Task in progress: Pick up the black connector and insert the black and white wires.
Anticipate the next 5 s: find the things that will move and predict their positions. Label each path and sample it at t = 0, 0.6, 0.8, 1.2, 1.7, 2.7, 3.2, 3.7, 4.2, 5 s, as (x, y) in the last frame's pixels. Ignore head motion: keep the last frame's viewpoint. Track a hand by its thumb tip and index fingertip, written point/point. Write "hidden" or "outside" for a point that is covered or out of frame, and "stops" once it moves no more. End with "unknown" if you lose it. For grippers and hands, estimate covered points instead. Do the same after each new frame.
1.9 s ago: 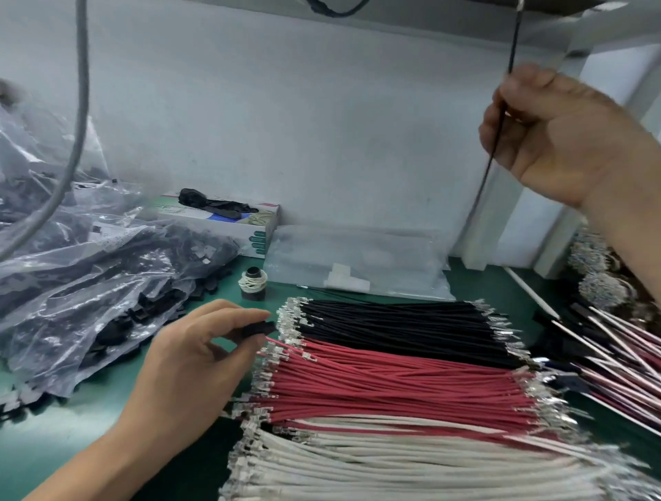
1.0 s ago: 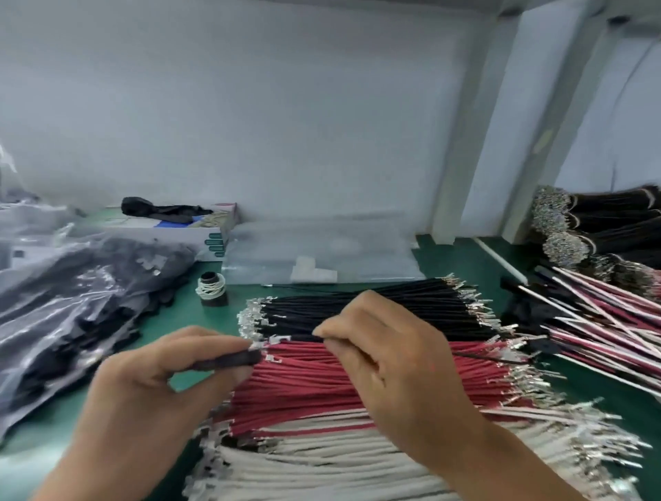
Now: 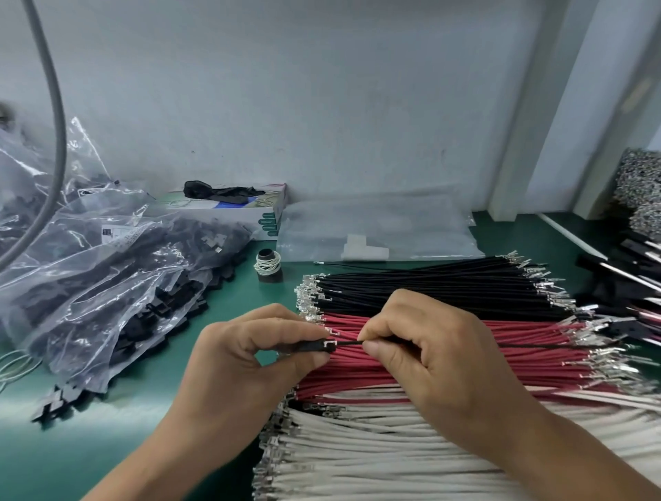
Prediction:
black plastic connector: (308, 346) (313, 349) (296, 316) (289, 313) (287, 310) (294, 313) (299, 323) (309, 328) (314, 339) (298, 325)
black wire: (475, 344) (471, 344) (461, 315) (448, 302) (441, 302) (442, 303) (454, 318) (473, 328) (472, 335) (452, 330)
red wire: hidden hidden hidden (449, 341) (453, 339) (463, 326) (465, 335) (473, 340) (472, 331) (457, 324)
left hand: (332, 358)/(332, 335) (332, 358)/(335, 337) (307, 330)/(309, 301) (301, 328)/(302, 300) (293, 322)/(292, 294) (289, 319)/(297, 308) (291, 321)/(305, 318) (313, 331)/(312, 315) (325, 363)/(331, 339) (311, 340)/(313, 319)
right hand: (367, 340)/(364, 350) (346, 338)/(351, 344) (373, 304)/(371, 308) (354, 340)/(355, 341) (381, 332)/(367, 335) (373, 306)/(363, 307) (367, 311)/(362, 314) (354, 317)/(352, 327) (354, 327)/(357, 340) (307, 436)/(305, 394)

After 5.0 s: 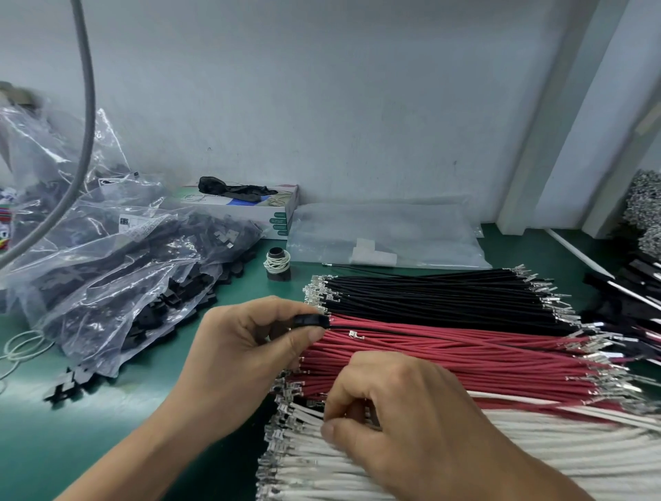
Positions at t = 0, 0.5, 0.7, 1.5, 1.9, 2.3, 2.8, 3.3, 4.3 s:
black plastic connector: (309, 322) (308, 321) (307, 323) (306, 318) (314, 328) (314, 330) (319, 345) (315, 346) hidden
red wire: (465, 332) (463, 332) (466, 332) (461, 332) (464, 334) (465, 336) (473, 343) (458, 340) hidden
white wire: hidden hidden (456, 427) (477, 389) (480, 367) (481, 369) (479, 370) (462, 376) hidden
left hand: (320, 338)/(323, 318) (323, 335)/(322, 317) (325, 333)/(321, 317) (317, 335)/(320, 311) (324, 354)/(330, 324) (326, 358)/(332, 328) (335, 364)/(343, 346) (327, 360)/(335, 346) unknown
right hand: (313, 430)/(312, 390) (321, 412)/(319, 376) (320, 409)/(323, 390) (352, 350)/(352, 350) (362, 332)/(361, 335) (361, 332)/(359, 337) (353, 345)/(354, 350) (352, 345)/(364, 356) unknown

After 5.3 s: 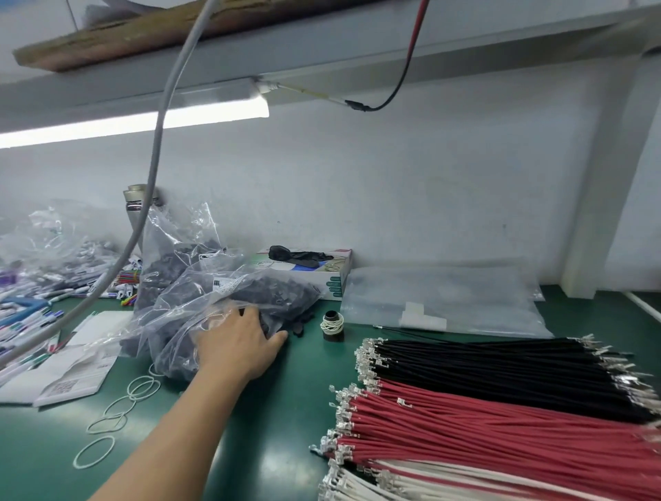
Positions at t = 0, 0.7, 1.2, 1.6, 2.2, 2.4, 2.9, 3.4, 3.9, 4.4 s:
black plastic connector: hidden hidden hidden hidden hidden hidden (324, 380) (317, 377) (316, 356) (363, 369)
black wire: hidden hidden hidden hidden hidden hidden hidden (490, 347) (519, 369) (537, 406)

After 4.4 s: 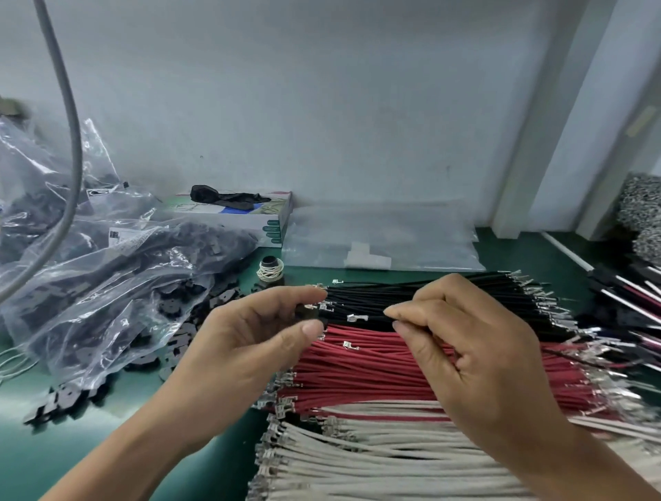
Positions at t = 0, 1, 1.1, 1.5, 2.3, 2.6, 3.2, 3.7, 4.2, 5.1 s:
black plastic connector: (306, 312) (323, 332) (324, 334) (321, 336) (324, 338) (325, 326) (300, 314) (321, 326) (318, 324) (315, 339)
black wire: (491, 333) (487, 351) (487, 350) (489, 353) (484, 356) (482, 335) (452, 315) (466, 326) (467, 327) (466, 343)
red wire: hidden hidden hidden hidden hidden hidden (475, 364) (478, 349) (478, 349) (508, 335)
left hand: (322, 332)/(325, 295) (327, 354)/(337, 328) (328, 359)/(338, 331) (334, 354)/(341, 337) (340, 351)/(344, 344) (338, 334)/(339, 328) (306, 318)/(312, 292) (324, 323)/(326, 321) (321, 317)/(327, 320) (311, 326)/(325, 332)
right hand: (404, 317)/(392, 310) (383, 334)/(373, 339) (384, 330)/(373, 337) (381, 330)/(370, 334) (367, 331)/(366, 337) (375, 314)/(379, 313) (366, 344)/(371, 355) (373, 321)/(367, 329) (368, 321)/(366, 325) (378, 327)/(368, 335)

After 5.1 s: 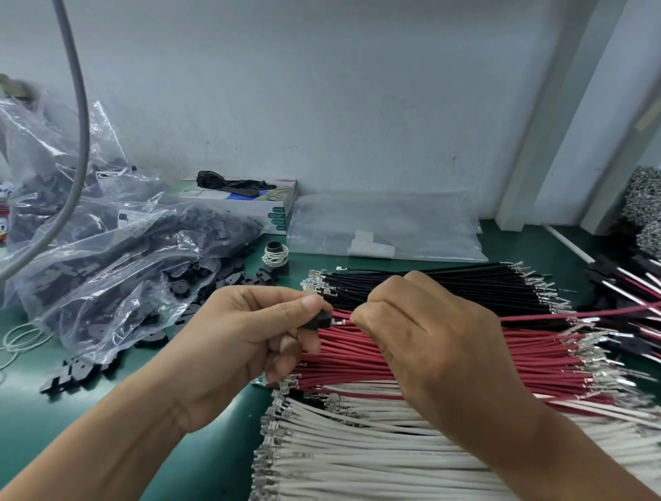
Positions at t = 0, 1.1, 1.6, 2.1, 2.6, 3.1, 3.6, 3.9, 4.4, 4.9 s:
black plastic connector: (318, 319) (324, 318) (324, 303) (326, 304) (318, 297) (317, 298) (313, 301) (318, 306) (314, 311) (318, 315)
red wire: (506, 318) (473, 330) (454, 329) (458, 328) (454, 317) (455, 320) (460, 324) (467, 317) (468, 321) (469, 330)
white wire: hidden hidden (418, 423) (412, 422) (470, 346) (472, 344) (477, 358) (484, 349) (481, 354) (482, 361)
left hand: (315, 307)/(328, 314) (335, 336)/(342, 318) (325, 318)/(326, 303) (326, 319)/(328, 303) (316, 316)/(320, 296) (318, 318)/(321, 297) (317, 323)/(323, 300) (322, 327)/(326, 308) (323, 332)/(328, 314) (335, 334)/(334, 314)
right hand: (379, 310)/(370, 317) (371, 321)/(366, 326) (306, 423)/(310, 406) (303, 402)/(311, 403) (370, 304)/(371, 314) (376, 301)/(374, 310) (375, 302)/(370, 317) (377, 299)/(377, 312) (374, 304)/(372, 316) (367, 309)/(366, 320)

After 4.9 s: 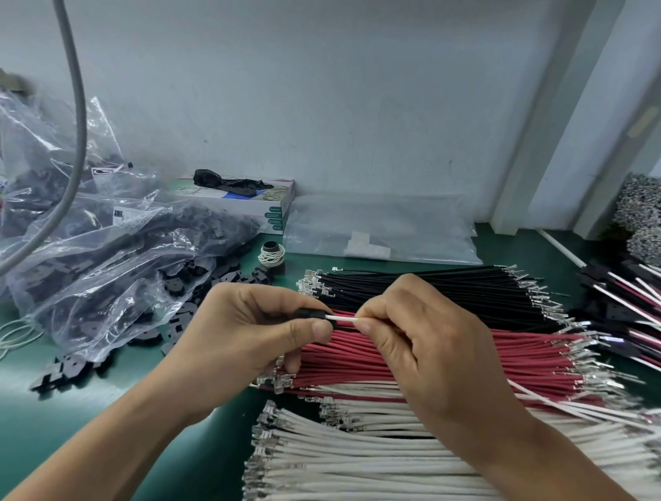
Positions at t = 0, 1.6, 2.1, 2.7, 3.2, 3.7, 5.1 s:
black plastic connector: (313, 315) (597, 277) hidden hidden hidden hidden hidden
black plastic connector: hidden hidden (223, 290) (246, 293) (296, 293) (312, 315) (305, 321)
black wire: hidden hidden hidden (437, 272) (457, 301) (462, 325) (462, 338)
right hand: (363, 308)/(361, 320) outside (459, 266)/(445, 265) (368, 262)/(362, 266) (387, 288)/(378, 288) (377, 307)/(371, 307) (366, 323)/(356, 322)

